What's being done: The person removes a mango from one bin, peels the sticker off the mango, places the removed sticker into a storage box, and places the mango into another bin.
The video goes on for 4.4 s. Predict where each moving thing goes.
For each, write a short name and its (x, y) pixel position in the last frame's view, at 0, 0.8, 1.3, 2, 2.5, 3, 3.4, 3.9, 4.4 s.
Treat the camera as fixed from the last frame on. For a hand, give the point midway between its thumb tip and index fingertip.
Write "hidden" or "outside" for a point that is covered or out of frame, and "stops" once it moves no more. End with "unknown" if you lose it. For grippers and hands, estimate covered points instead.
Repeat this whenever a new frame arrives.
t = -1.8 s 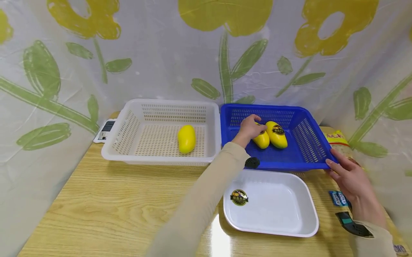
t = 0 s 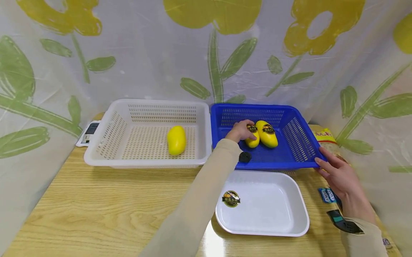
yellow mango: (252, 135) (249, 134) (255, 129) (215, 170) (192, 205) (185, 199) stops
black and gold sticker: (252, 128) (251, 127) (255, 120) (214, 167) (193, 200) (186, 193) stops
left hand: (249, 131) (248, 130) (253, 125) (212, 173) (191, 204) (187, 195) (186, 191) stops
right hand: (310, 152) (311, 151) (311, 151) (311, 150) (310, 150) (311, 150) (310, 148) (251, 153) (190, 182)

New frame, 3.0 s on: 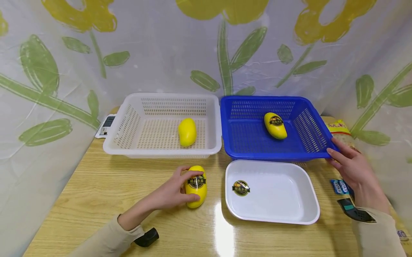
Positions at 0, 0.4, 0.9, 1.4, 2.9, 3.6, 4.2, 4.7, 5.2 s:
black and gold sticker: (196, 181) (196, 179) (199, 178) (198, 180) (196, 179) (198, 180) (243, 171) (261, 183) (261, 188)
right hand: (322, 142) (321, 140) (259, 144) (200, 172) (194, 175) (196, 176) (240, 169) (257, 180) (256, 185)

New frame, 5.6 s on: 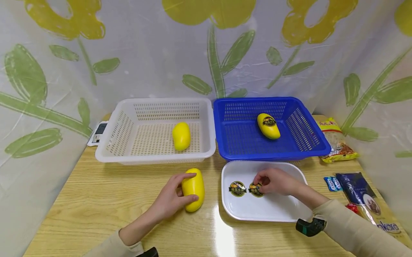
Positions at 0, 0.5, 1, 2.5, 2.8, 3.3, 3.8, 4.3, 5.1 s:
yellow mango: (192, 190) (193, 190) (193, 190) (188, 188) (191, 186) (189, 187) (189, 187) (189, 190) (211, 183)
left hand: (193, 184) (193, 184) (193, 184) (103, 138) (103, 142) stops
right hand: (251, 187) (252, 189) (247, 189) (187, 184) (181, 182) (178, 184) (177, 185) (177, 187) (204, 175)

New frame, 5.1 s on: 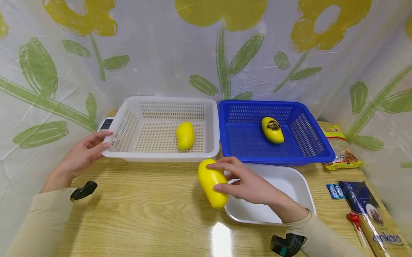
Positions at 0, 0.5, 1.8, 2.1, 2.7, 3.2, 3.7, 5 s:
yellow mango: (213, 183) (200, 141) (157, 144) (158, 143) (157, 144) (162, 141) stops
left hand: (109, 139) (109, 139) (110, 139) (109, 139) (109, 139) (110, 139) (110, 140) (112, 113)
right hand: (206, 175) (194, 134) (148, 139) (148, 139) (148, 138) (152, 136) (216, 147) (317, 145)

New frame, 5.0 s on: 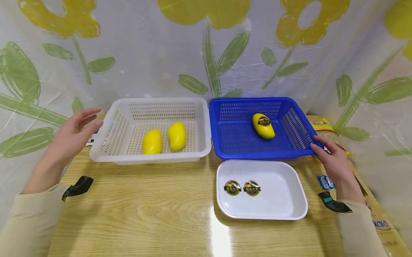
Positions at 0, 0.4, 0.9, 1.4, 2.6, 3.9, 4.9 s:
left hand: (99, 116) (124, 109) (165, 109) (214, 115) (259, 112) (262, 121) (263, 125)

